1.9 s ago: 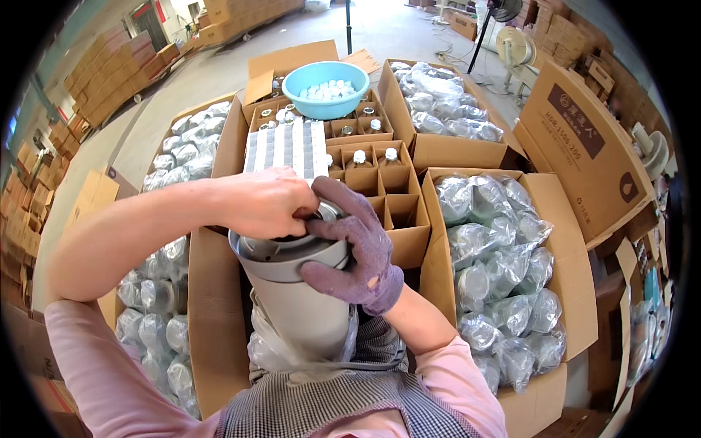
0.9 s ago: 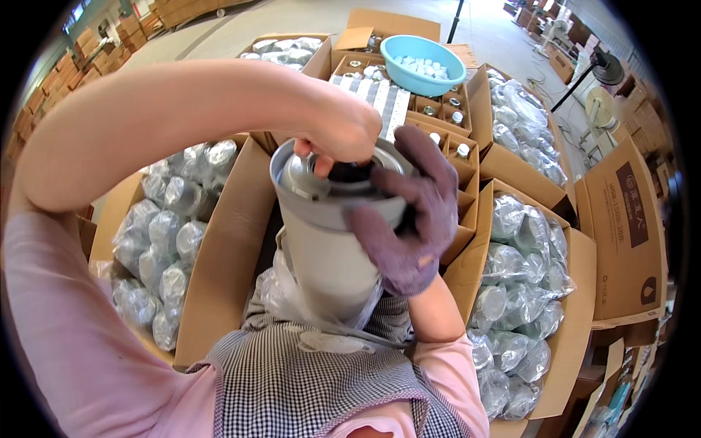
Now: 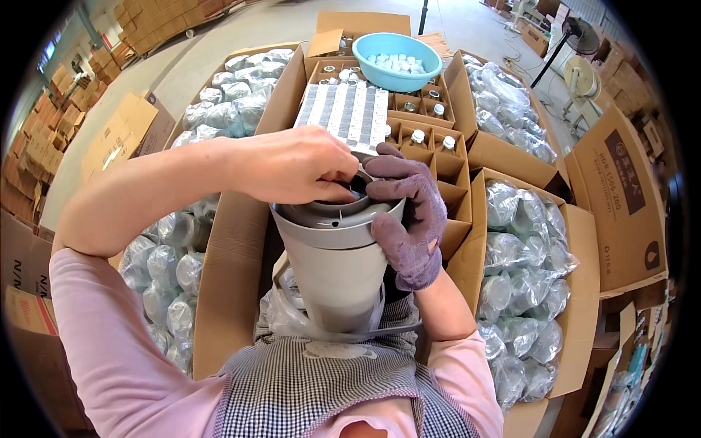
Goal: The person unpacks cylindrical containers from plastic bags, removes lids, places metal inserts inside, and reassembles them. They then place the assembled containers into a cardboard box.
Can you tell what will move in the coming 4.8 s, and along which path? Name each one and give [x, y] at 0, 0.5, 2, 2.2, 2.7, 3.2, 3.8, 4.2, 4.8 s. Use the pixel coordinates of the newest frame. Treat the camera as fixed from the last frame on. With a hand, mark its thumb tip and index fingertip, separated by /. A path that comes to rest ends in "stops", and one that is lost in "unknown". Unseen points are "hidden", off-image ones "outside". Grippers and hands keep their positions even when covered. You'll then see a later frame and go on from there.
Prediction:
gray thermos jug: [337, 254] [348, 239] [367, 239] [356, 232] [356, 216] [359, 214] [366, 225] [402, 276] [398, 239]
left hand: [339, 197]/[327, 178] [373, 178]/[347, 146] [381, 179]/[386, 172] [338, 158]/[353, 164] [328, 144]/[345, 138] [330, 134]/[339, 147] [325, 137]/[360, 134] [393, 227]/[403, 245] [343, 260]/[339, 221]
right hand: [361, 219]/[378, 186] [370, 222]/[384, 154] [403, 161]/[386, 163] [401, 141]/[371, 153] [393, 144]/[378, 146] [388, 141]/[373, 139] [405, 179]/[385, 154] [453, 285]/[441, 240] [467, 158]/[438, 159]

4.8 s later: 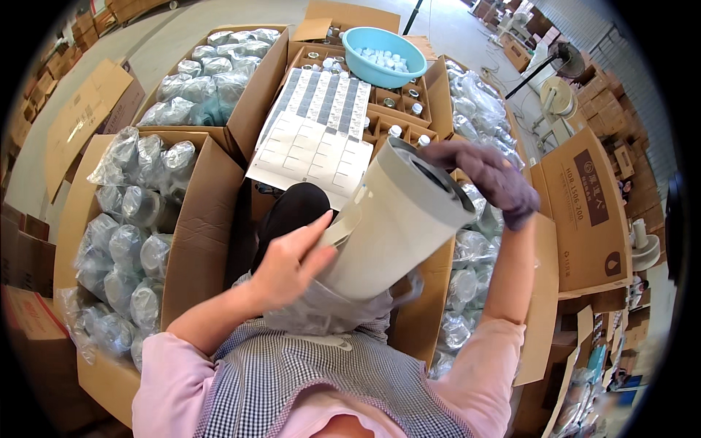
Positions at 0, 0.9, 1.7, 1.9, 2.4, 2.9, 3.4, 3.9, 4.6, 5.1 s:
gray thermos jug: [383, 230] [360, 192] [360, 192] [360, 192] [360, 192] [351, 200] [347, 204] stops
gray and white barcode label: hidden hidden [332, 134] [331, 135] [329, 125] [367, 152] [374, 162] [372, 162] stops
left hand: [331, 248]/[327, 209] [324, 149]/[325, 137] [317, 137]/[323, 129] [318, 138]/[321, 132] [316, 122]/[316, 121] [352, 146]/[343, 139] [363, 155]/[354, 150] [363, 153]/[355, 147] [362, 158]/[353, 146] [359, 160]/[342, 141]
right hand: [466, 159]/[434, 157] [365, 136]/[363, 134] [337, 140]/[338, 134] [337, 138]/[337, 130] [340, 145]/[344, 132] [388, 119]/[376, 122] [397, 136]/[382, 116] [381, 158]/[375, 126] [384, 167]/[374, 126] [385, 172]/[371, 129]

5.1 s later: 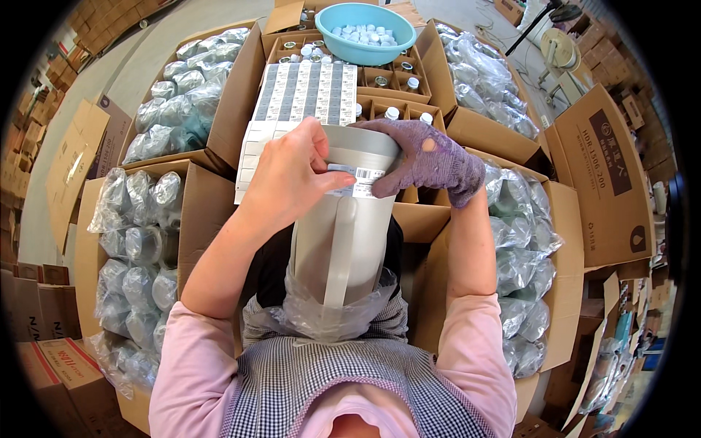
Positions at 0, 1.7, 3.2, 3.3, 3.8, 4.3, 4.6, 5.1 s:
gray thermos jug: [342, 228] [358, 229] [341, 253] [341, 253] [350, 242] [336, 235] [343, 239] [345, 233]
clear plastic bag: [334, 309] [351, 307] [309, 297] [311, 311] [306, 321] [306, 321] [315, 324] [331, 333]
gray and white barcode label: [356, 182] [352, 179] hidden hidden [334, 184] hidden hidden hidden
left hand: [344, 178]/[319, 161] [341, 273]/[319, 228] [312, 228]/[301, 223] [298, 243]/[293, 214] [337, 202]/[338, 161] [288, 218]/[301, 207] [290, 215]/[307, 207] [289, 273]/[302, 209]
right hand: [378, 189]/[355, 134] [343, 196]/[356, 111] [404, 157]/[376, 130] [405, 166]/[389, 155] [418, 143]/[395, 169] [435, 305]/[420, 231] [361, 326]/[413, 225] [427, 243]/[429, 240]

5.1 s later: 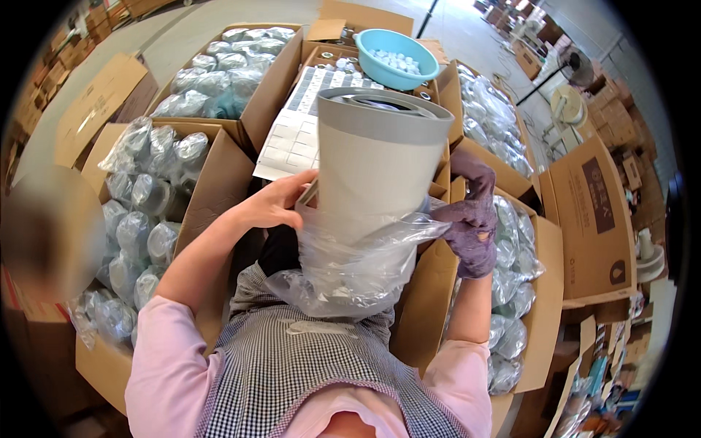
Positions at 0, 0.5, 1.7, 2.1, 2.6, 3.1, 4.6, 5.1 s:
gray thermos jug: [367, 197] [350, 218] [319, 199] [185, 56] [228, 79] [230, 99] stops
clear plastic bag: [350, 263] [303, 270] [316, 193] [183, 70] [228, 78] [230, 97] stops
light blue thermos jug: hidden hidden hidden hidden hidden [198, 116] [163, 73] [365, 179]
clear plastic bag: hidden hidden hidden hidden hidden [197, 113] [156, 67] [366, 175]
left hand: [310, 223]/[331, 176] [292, 219]/[297, 210] [287, 178]/[292, 149] [195, 44]/[194, 45] [232, 78]/[227, 81] [225, 108]/[224, 109] [177, 32]/[178, 34] [298, 180]/[303, 177]
right hand: [433, 216]/[436, 210] [435, 232]/[437, 202] [445, 111]/[452, 100] [254, 110]/[255, 107] [234, 135]/[236, 123] [238, 147]/[238, 143] [249, 111]/[251, 104] [478, 124]/[430, 111]

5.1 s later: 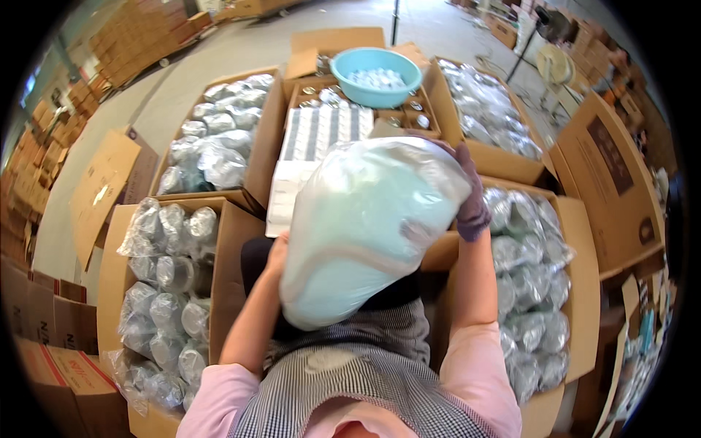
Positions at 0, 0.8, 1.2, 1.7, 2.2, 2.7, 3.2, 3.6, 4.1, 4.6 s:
light blue thermos jug: [367, 228] [373, 256] [371, 257] [366, 265] [358, 258] [362, 255] stops
clear plastic bag: [367, 224] [369, 279] [368, 278] [363, 285] [356, 298] [362, 304] stops
black oval sticker: [418, 232] [391, 218] [386, 248] [381, 238] [377, 228] [374, 228] [378, 231] stops
left hand: [305, 237]/[309, 232] [335, 255]/[320, 233] [331, 274]/[337, 256] [293, 335]/[305, 331] [334, 294]/[337, 286] [356, 232]/[349, 216] [349, 231]/[348, 220] [359, 232]/[354, 224] [354, 226]/[351, 223] [349, 225]/[347, 223]
right hand: [466, 141]/[413, 141] [376, 183]/[386, 168] [376, 224]/[388, 188] [363, 223]/[365, 174] [388, 251]/[384, 159] [376, 259]/[386, 161] [379, 258]/[391, 165] stops

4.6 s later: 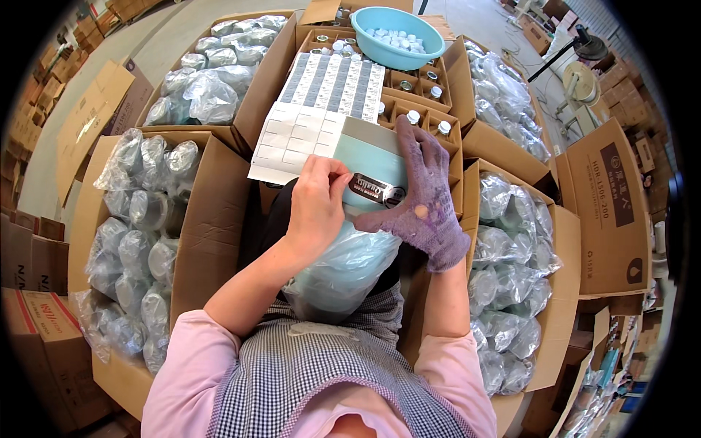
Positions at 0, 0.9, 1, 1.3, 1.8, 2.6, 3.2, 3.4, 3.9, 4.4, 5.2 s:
light blue thermos jug: [354, 217] [354, 220] [350, 218] [357, 210] [352, 210] [366, 220] [356, 215] [359, 216] [354, 214] [356, 213] [365, 199]
clear plastic bag: [345, 268] [338, 257] [337, 257] [342, 249] [337, 258] [359, 239] [339, 250] [343, 256] [338, 259] [342, 256] [351, 240]
black oval sticker: [377, 191] [244, 205] [258, 220] hidden hidden hidden hidden hidden hidden hidden hidden
left hand: [343, 176]/[341, 173] [246, 193]/[240, 194] [254, 211]/[244, 211] [287, 190]/[281, 185] [315, 176]/[328, 165] [331, 271]/[321, 248] [357, 197]/[351, 168] [357, 188]/[350, 183] [362, 226]/[365, 223] [359, 208]/[362, 200] [375, 159]/[377, 155]
right hand: [366, 215]/[405, 120] [389, 218]/[422, 125] [384, 213]/[413, 120] [389, 217]/[422, 124] [442, 148]/[417, 148] [421, 143]/[413, 125] [387, 203]/[404, 126] [388, 214]/[391, 143] [391, 215]/[369, 175] [394, 216]/[385, 199] [385, 178]/[404, 178]

